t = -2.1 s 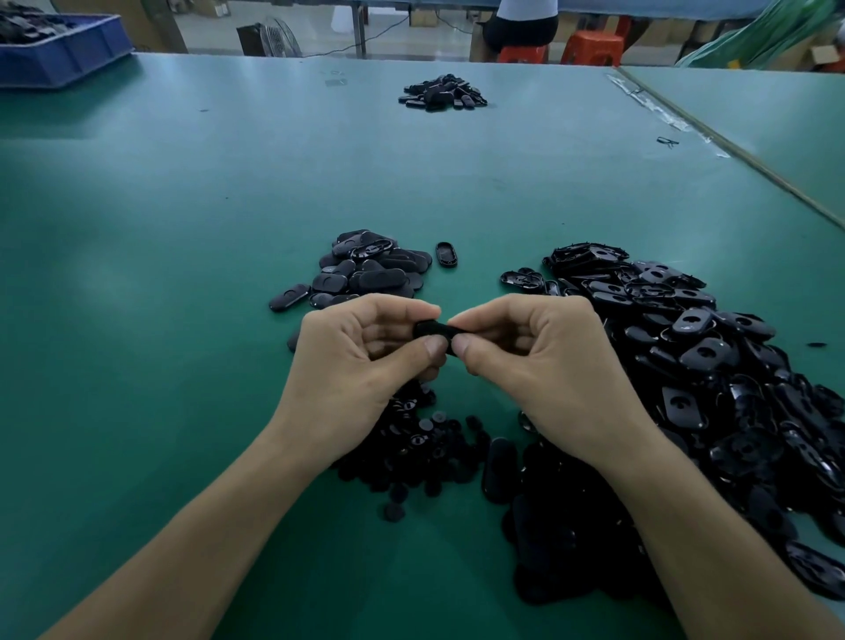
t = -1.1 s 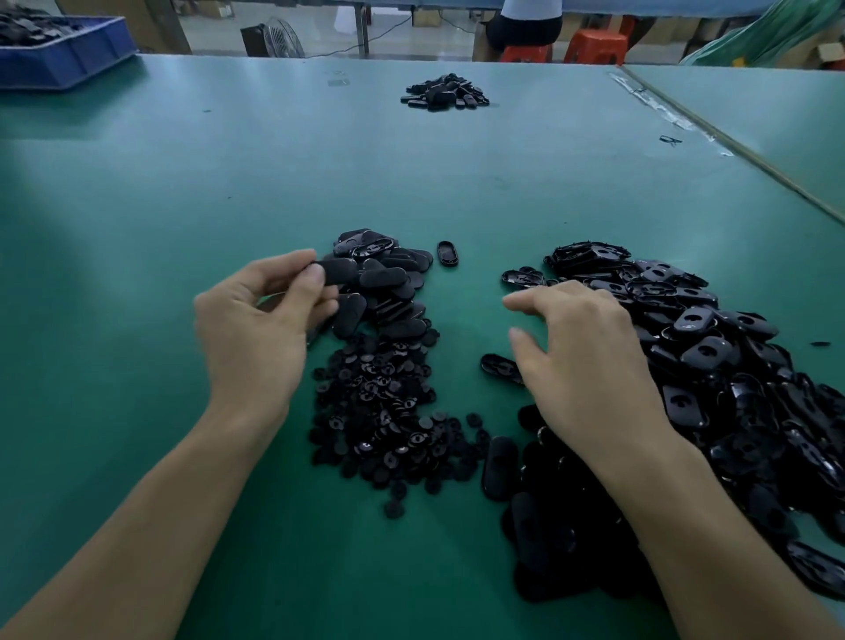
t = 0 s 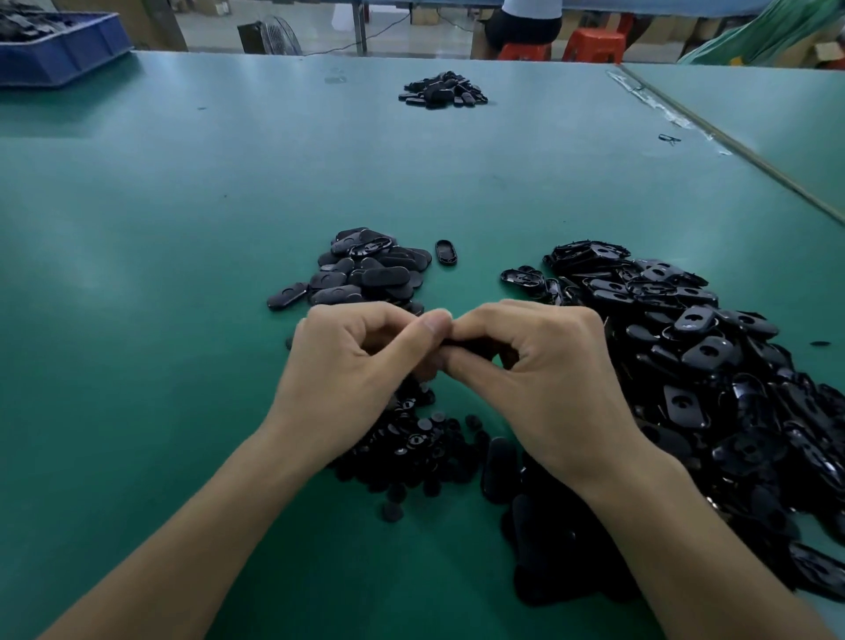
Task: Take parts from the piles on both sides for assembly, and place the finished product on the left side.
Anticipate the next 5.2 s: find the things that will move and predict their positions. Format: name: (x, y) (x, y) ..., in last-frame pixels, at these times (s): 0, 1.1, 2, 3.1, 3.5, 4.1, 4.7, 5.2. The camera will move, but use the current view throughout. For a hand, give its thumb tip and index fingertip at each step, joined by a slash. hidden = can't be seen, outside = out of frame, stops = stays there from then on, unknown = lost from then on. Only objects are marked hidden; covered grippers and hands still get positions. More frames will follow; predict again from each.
black oval plastic casing: (469, 347) (408, 306) (425, 302) (441, 324) (438, 315) (438, 321) (444, 330) (443, 334)
left hand: (448, 312)/(443, 345) (410, 297)/(414, 269) (420, 315)/(417, 289) (444, 342)/(447, 313) (434, 331)/(434, 311) (442, 328)/(437, 309) (443, 340)/(442, 316) (443, 347)/(436, 327)
right hand: (428, 353)/(430, 344) (442, 358)/(437, 354) (455, 329)/(431, 322) (452, 336)/(447, 333) (440, 334)/(431, 316) (449, 329)/(441, 308) (451, 336)/(454, 330) (452, 339)/(454, 332)

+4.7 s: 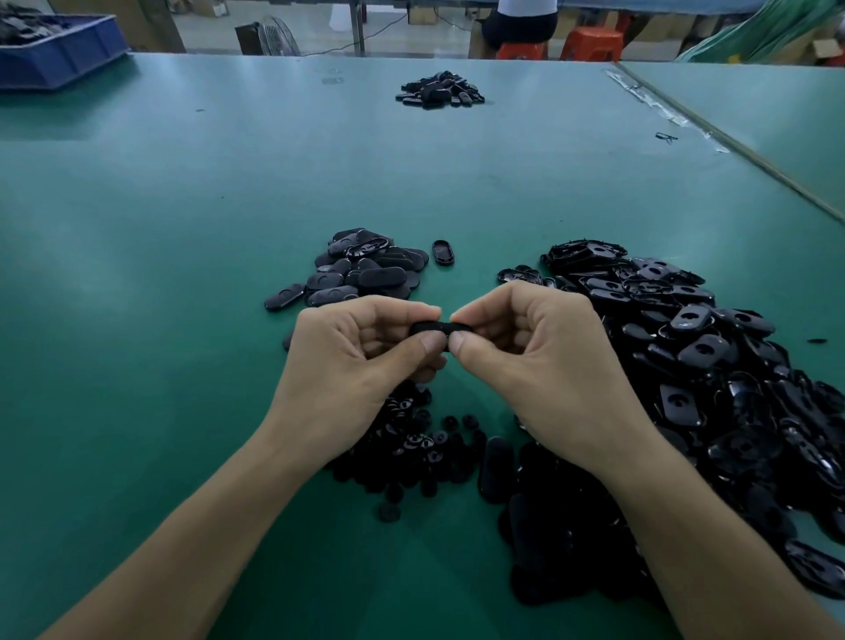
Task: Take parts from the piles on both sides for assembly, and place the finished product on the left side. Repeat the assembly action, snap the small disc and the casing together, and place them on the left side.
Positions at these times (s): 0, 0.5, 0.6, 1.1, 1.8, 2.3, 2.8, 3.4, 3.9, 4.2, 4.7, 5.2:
black oval plastic casing: (441, 330) (440, 334) (439, 336) (343, 272) (347, 316) (344, 312) (340, 307) hidden hidden hidden hidden hidden
black oval plastic casing: hidden hidden hidden hidden hidden hidden (457, 341) (442, 323) (409, 302) (405, 305) (400, 311) (417, 318)
left hand: (440, 339)/(439, 316) (440, 347)/(433, 327) (437, 348)/(431, 330) (327, 266)/(328, 261) (337, 288)/(322, 306) (349, 288)/(337, 313) (463, 360)/(454, 330) (432, 324)/(435, 306) (424, 306)/(423, 293) (398, 283)/(389, 311) (407, 294)/(385, 264) (413, 311)/(400, 300)
right hand: (448, 336)/(451, 329) (449, 339)/(451, 332) (448, 340)/(450, 333) (514, 341)/(513, 322) (524, 359)/(519, 335) (513, 342)/(476, 319) (452, 317)/(454, 295) (453, 313)/(448, 302) (435, 366)/(452, 374) (427, 413)/(441, 411) (447, 333)/(456, 350) (442, 334)/(452, 329)

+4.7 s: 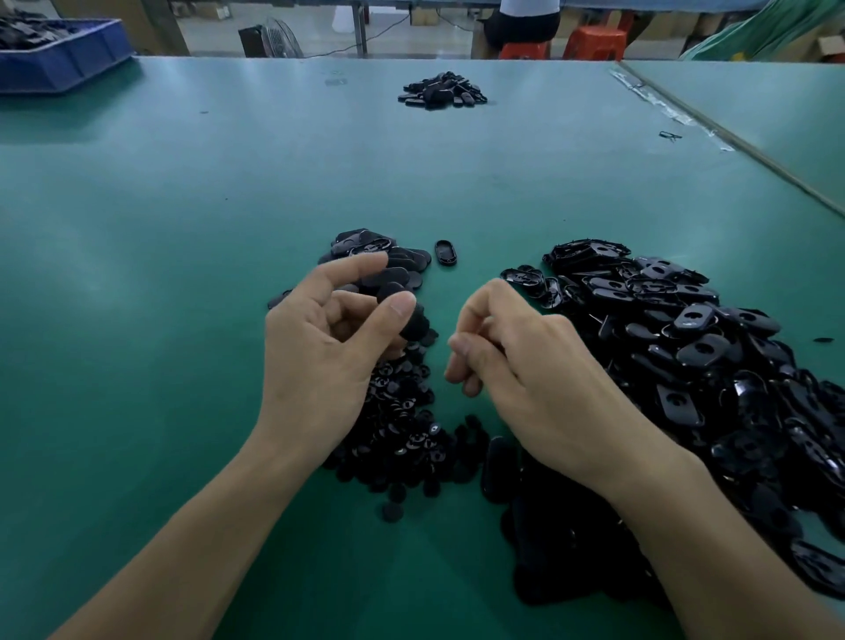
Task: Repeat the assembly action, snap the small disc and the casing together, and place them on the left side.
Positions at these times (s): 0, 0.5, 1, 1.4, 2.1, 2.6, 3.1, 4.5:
black oval plastic casing: (404, 311) (421, 319) (435, 331) (433, 330) (420, 335) (439, 331) (445, 338) (349, 306)
left hand: (412, 295)/(389, 265) (417, 312)/(404, 301) (441, 340)/(437, 322) (441, 339)/(440, 319) (439, 340)/(434, 321) (456, 344)/(433, 315) (447, 350)/(443, 328) (352, 295)/(339, 293)
right hand: (451, 334)/(460, 351) (447, 335)/(456, 330) (454, 333)/(447, 333) (451, 333)/(447, 335) (446, 339)/(432, 332) (450, 339)/(443, 324) (453, 342)/(457, 343) (534, 331)/(513, 318)

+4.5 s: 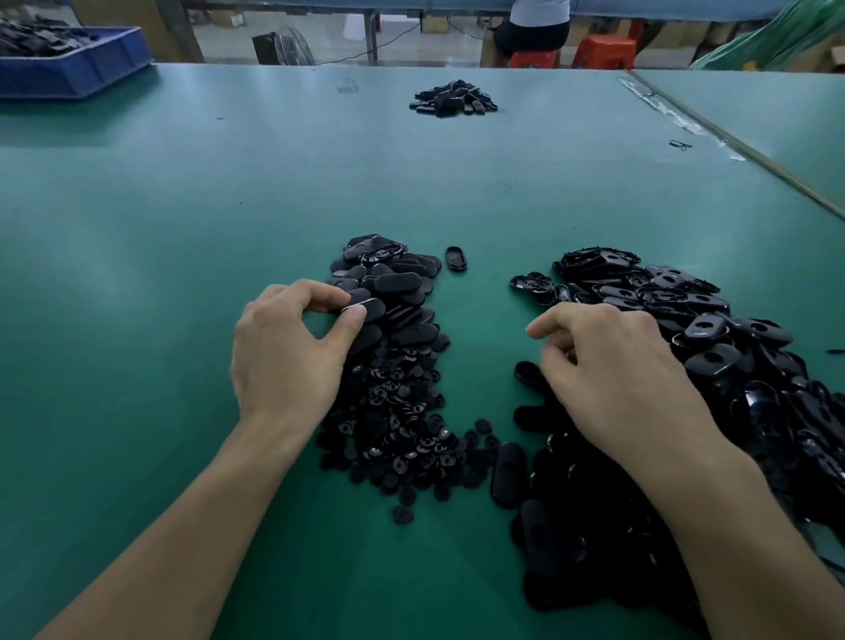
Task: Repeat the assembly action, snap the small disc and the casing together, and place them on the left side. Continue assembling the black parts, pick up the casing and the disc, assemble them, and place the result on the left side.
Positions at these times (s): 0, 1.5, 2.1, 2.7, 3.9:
black oval plastic casing: hidden (437, 307) (431, 303) (420, 304) (446, 338)
left hand: (366, 299)/(353, 297) (427, 310)/(434, 293) (421, 309)/(425, 284) (412, 307)/(416, 284) (438, 340)/(446, 319)
right hand: (545, 337)/(525, 324) (460, 343)/(463, 326) (414, 406)/(410, 372) (434, 368)/(434, 375) (476, 327)/(459, 314)

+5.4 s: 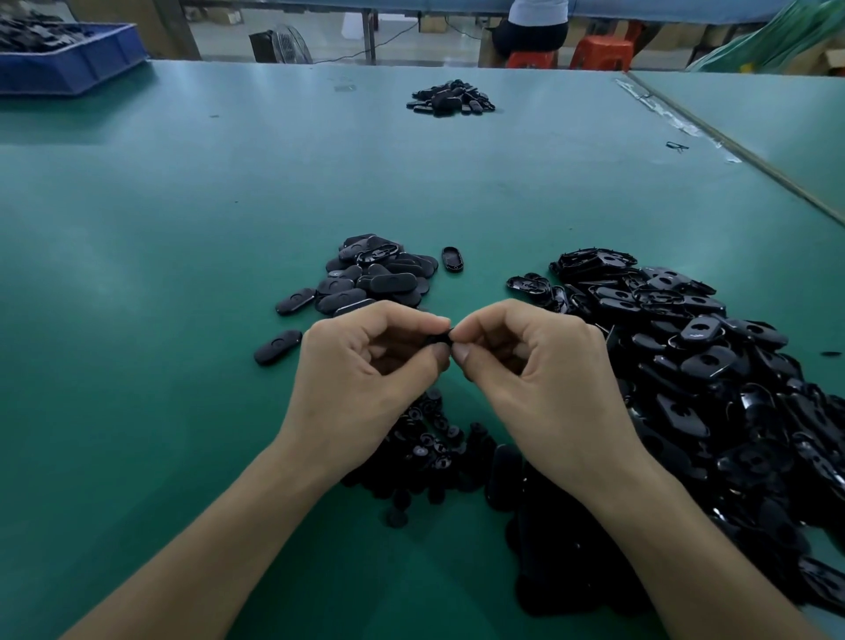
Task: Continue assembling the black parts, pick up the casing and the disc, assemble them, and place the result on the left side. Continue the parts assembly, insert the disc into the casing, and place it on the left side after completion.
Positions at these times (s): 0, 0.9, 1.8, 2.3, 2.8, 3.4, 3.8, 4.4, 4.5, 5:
black oval plastic casing: (437, 339) (432, 336) (447, 342) (364, 284) (334, 297) (339, 306) stops
black oval plastic casing: hidden hidden hidden (530, 367) (529, 370) (475, 331) (457, 339) (453, 334) (441, 323) (420, 313)
left hand: (448, 350)/(454, 321) (441, 341)/(433, 318) (446, 351)/(445, 326) (357, 284)/(353, 263) (341, 290)/(332, 292) (436, 316)/(442, 333) (455, 336)/(446, 320) (444, 337)/(438, 309) (432, 323)/(427, 303) (410, 310)/(408, 296)
right hand: (457, 343)/(449, 342) (453, 345)/(436, 300) (458, 344)/(457, 337) (492, 353)/(502, 327) (519, 363)/(505, 332) (467, 323)/(480, 333) (453, 352)/(442, 326) (473, 310)/(466, 318) (471, 318)/(467, 307) (423, 407)/(419, 396)

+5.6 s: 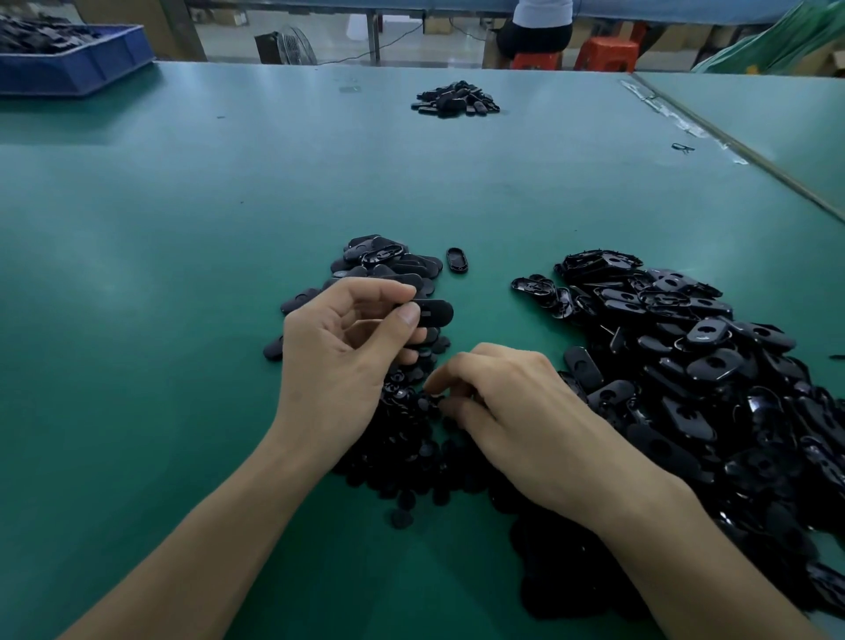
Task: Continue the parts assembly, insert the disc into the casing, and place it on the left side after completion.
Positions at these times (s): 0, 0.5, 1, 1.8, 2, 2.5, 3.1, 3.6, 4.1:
black oval plastic casing: (424, 313) (414, 311) (442, 338) (442, 343) (449, 340) (450, 341) (451, 340) (456, 351) (454, 349)
small black disc: (437, 399) (457, 344) hidden hidden hidden hidden hidden hidden hidden
left hand: (414, 308)/(412, 296) (403, 307)/(404, 298) (443, 338)/(439, 320) (451, 350)/(449, 331) (453, 349)/(452, 331) (457, 355)/(457, 333) (453, 352)/(447, 320) (458, 358)/(457, 321) (456, 358)/(455, 320)
right hand: (444, 390)/(420, 383) (465, 348)/(444, 338) (460, 348)/(456, 338) (465, 347)/(450, 343) (461, 349)/(476, 345) (465, 347)/(480, 355) (463, 347)/(449, 327) (468, 356)/(464, 356) (462, 358)/(463, 353)

